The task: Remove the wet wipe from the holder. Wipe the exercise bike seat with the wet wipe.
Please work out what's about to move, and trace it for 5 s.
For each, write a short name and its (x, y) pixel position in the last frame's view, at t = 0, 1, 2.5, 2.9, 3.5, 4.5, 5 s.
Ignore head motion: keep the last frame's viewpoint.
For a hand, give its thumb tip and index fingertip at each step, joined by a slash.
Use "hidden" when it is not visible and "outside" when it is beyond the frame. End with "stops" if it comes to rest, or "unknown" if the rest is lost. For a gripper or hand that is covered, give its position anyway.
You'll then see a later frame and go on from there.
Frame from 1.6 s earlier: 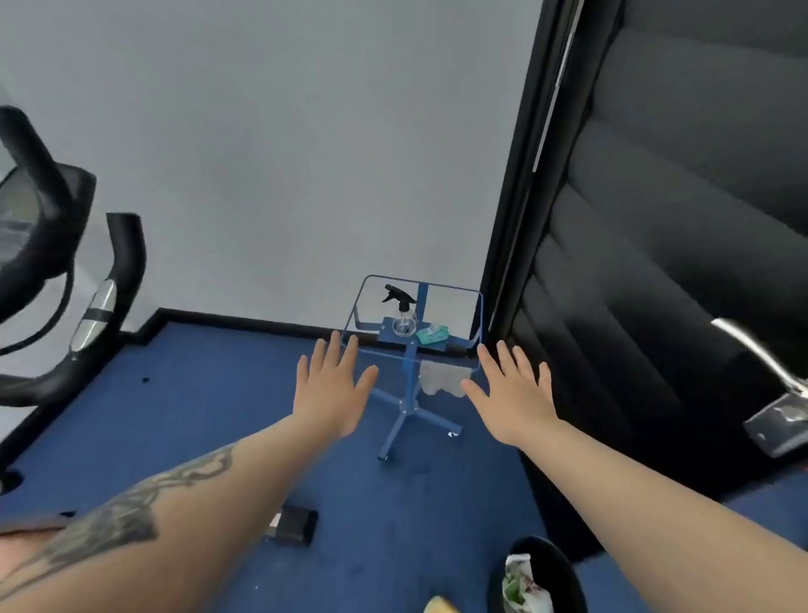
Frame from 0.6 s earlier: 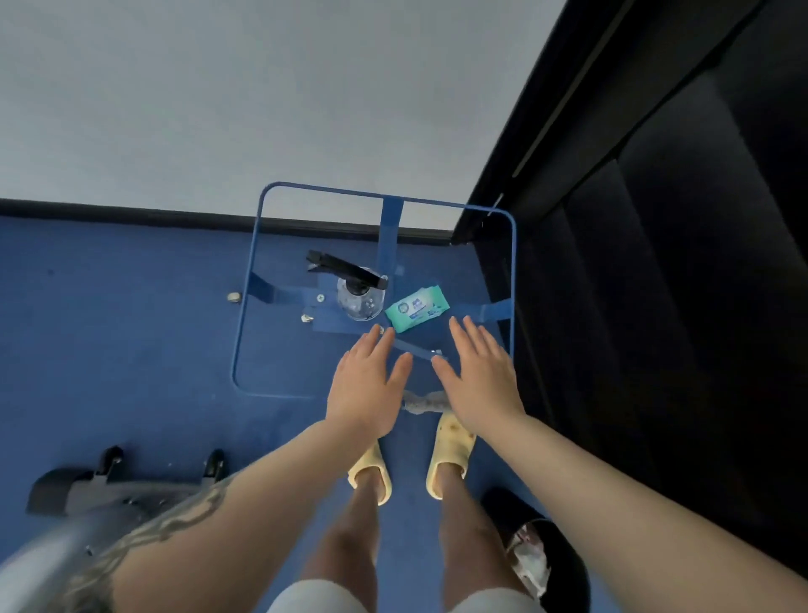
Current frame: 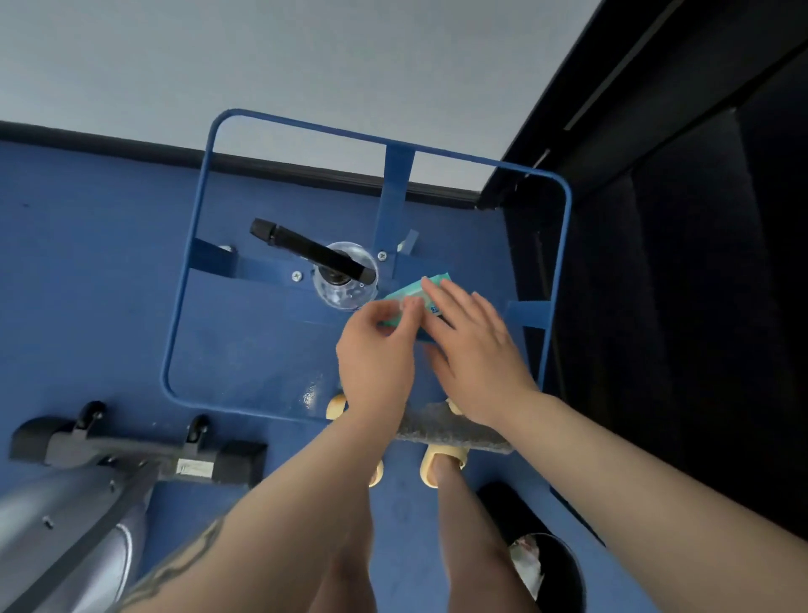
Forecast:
white wet wipe: hidden hidden (448, 308) (442, 297) (453, 262) (444, 325) (422, 286)
teal wet wipe pack: (417, 298) (407, 315) (437, 321) (431, 323) (433, 314) (408, 346) (370, 392)
left hand: (411, 297)/(409, 307) (410, 314)/(403, 293) (438, 324)/(428, 300) (449, 319)/(435, 293) (444, 328)/(430, 299) (376, 257)/(373, 289) (114, 285)/(140, 303)
right hand: (431, 341)/(410, 298) (419, 298)/(429, 299) (465, 300)/(451, 303) (458, 291)/(447, 298) (501, 238)/(490, 242) (537, 292)/(500, 304) (429, 286)/(453, 306)

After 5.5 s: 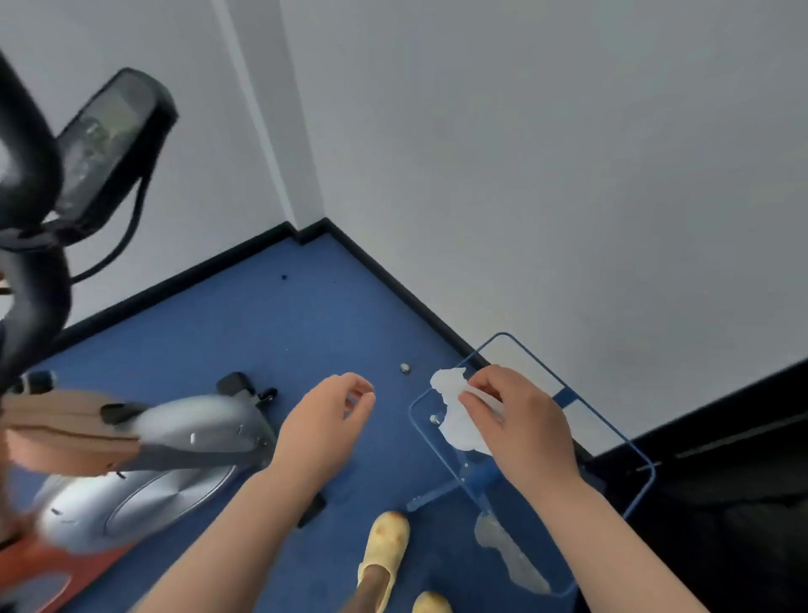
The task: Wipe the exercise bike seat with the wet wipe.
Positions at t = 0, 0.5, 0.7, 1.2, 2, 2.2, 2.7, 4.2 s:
white wet wipe: (460, 411) outside outside hidden hidden outside outside outside
left hand: (369, 391)/(373, 391) outside outside unknown
right hand: (466, 392)/(471, 395) outside outside unknown

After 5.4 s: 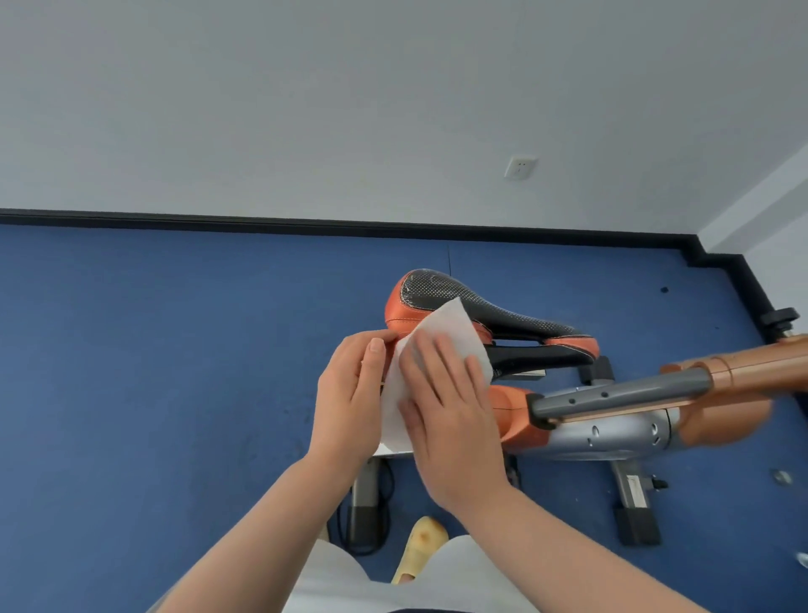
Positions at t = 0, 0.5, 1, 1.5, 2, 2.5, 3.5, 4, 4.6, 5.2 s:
white wet wipe: (437, 360) (482, 360) (550, 355) (583, 341) (515, 340) (481, 336) (492, 334) (461, 293) (431, 292) (411, 300)
left hand: (374, 340)/(401, 336) (433, 323)/(439, 293) (444, 331)/(440, 293) (437, 326)/(440, 292) (432, 328)/(419, 287) (433, 330)/(408, 289) (431, 329)/(403, 288) (433, 329)/(399, 292) (426, 362)/(387, 320) (424, 363)/(389, 323)
right hand: (412, 391)/(408, 343) (465, 395)/(468, 344) (527, 379)/(548, 336) (567, 356)/(586, 320) (516, 322)/(513, 311) (472, 305)/(469, 282) (472, 311)/(467, 284) (426, 304)/(409, 266) (429, 306)/(399, 284) (401, 306)/(379, 301)

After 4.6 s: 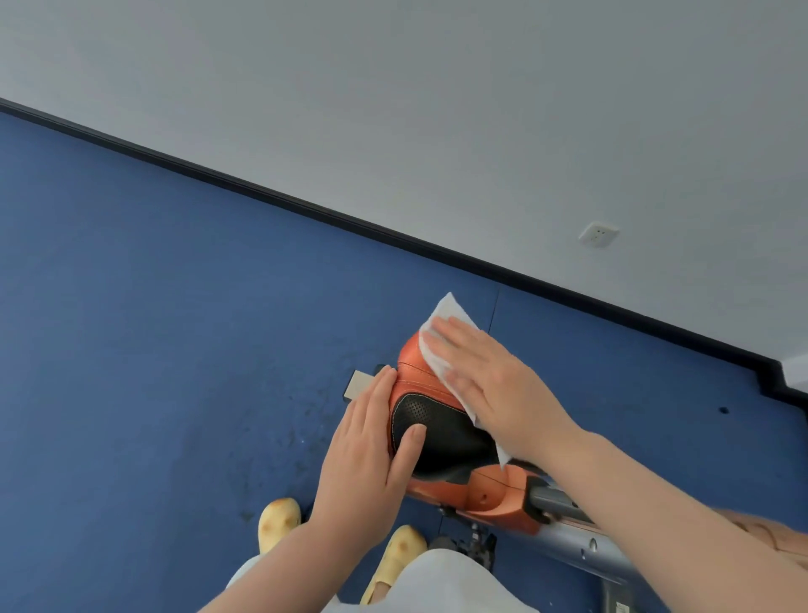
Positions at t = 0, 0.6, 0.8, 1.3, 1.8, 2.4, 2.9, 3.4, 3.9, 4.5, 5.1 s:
white wet wipe: (452, 351) (428, 351) (442, 358) (449, 368) (461, 367) (468, 382) (475, 410) (523, 433) (537, 432) (499, 426) (557, 454)
left hand: (420, 426)/(398, 364) (418, 426)/(400, 368) (421, 426)/(400, 363) (416, 426)/(401, 368) (418, 422)/(403, 366) (416, 400)/(411, 355) (434, 381)/(440, 327) (484, 375)/(501, 348) (480, 375)/(497, 347) (466, 361)/(483, 336) (473, 375)/(491, 343)
right hand: (445, 366)/(422, 331) (417, 355)/(397, 342) (423, 318)/(414, 321) (426, 341)/(426, 314) (442, 309)/(440, 325) (453, 325)/(432, 320) (467, 343)/(461, 310) (503, 400)/(506, 378) (517, 428)/(547, 392) (448, 423)/(468, 383) (582, 441)/(631, 450)

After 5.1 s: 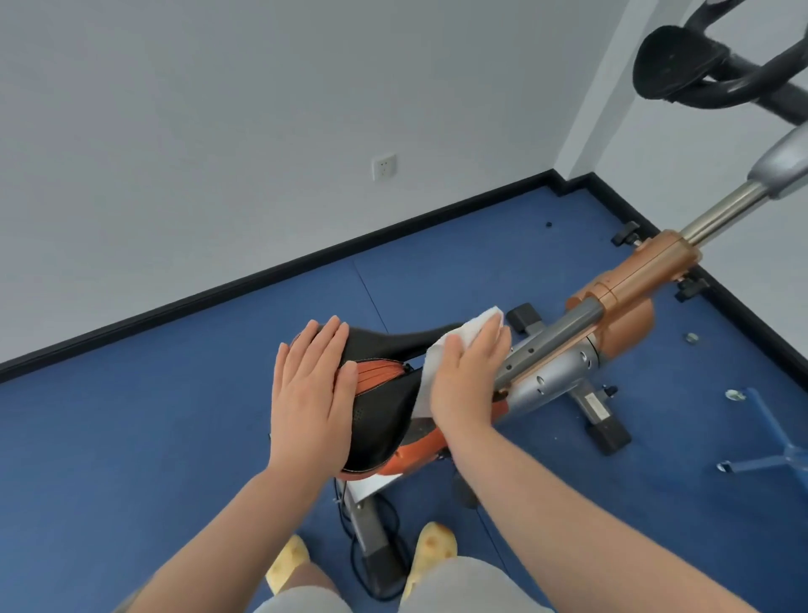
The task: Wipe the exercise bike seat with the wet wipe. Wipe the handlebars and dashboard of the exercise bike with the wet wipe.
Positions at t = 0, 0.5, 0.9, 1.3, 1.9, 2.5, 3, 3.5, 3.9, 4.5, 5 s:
white wet wipe: (454, 354) (396, 402) (373, 434) (378, 395) (313, 362) (314, 386) (316, 414) (264, 485) (230, 407) (136, 325) (204, 252)
left hand: (347, 358)/(346, 320) (327, 367)/(346, 331) (302, 372)/(311, 326) (301, 374)/(299, 323) (279, 406)/(284, 366) (346, 483)/(305, 440) (374, 536)/(320, 476) (202, 552)/(185, 498) (136, 428)/(128, 382) (26, 317)/(47, 283) (126, 218)/(151, 194)
right hand: (460, 332)/(493, 309) (391, 375)/(384, 394) (370, 417)/(378, 423) (346, 397)/(384, 374) (285, 334)/(308, 352) (274, 383)/(315, 377) (304, 472)/(329, 457) (244, 483)/(264, 493) (194, 361)/(246, 385) (140, 280)/(148, 305) (219, 210)/(221, 242)

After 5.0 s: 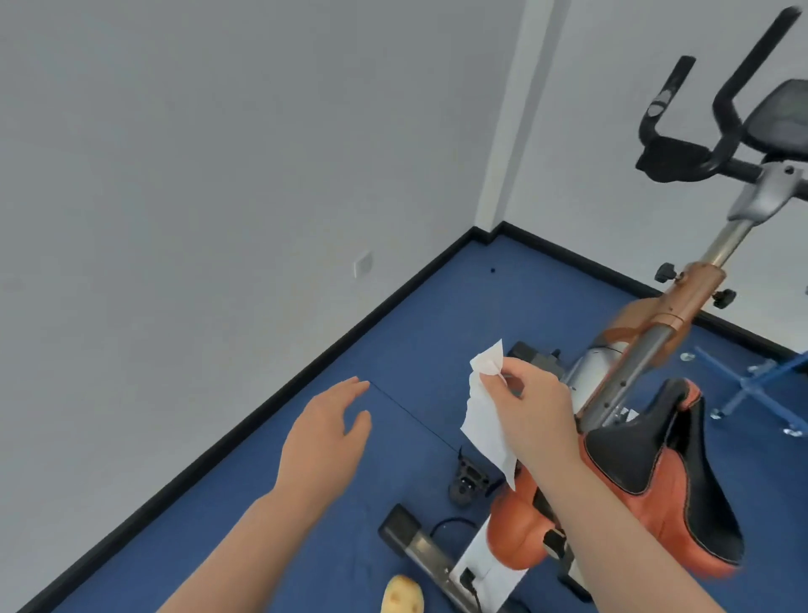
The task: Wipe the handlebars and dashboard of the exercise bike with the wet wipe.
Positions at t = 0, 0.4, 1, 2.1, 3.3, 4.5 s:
white wet wipe: (486, 412) (490, 310) (486, 224) (681, 138) (648, 158) (681, 155)
left hand: (362, 409)/(368, 374) (390, 293)/(399, 270) (430, 189)/(447, 177) (654, 128)/(668, 116) (647, 133)/(668, 133) (662, 134)/(663, 152)
right hand: (489, 366)/(496, 395) (494, 273)/(504, 303) (508, 195)/(498, 219) (706, 118)/(710, 107) (648, 150)/(649, 143) (689, 144)/(684, 139)

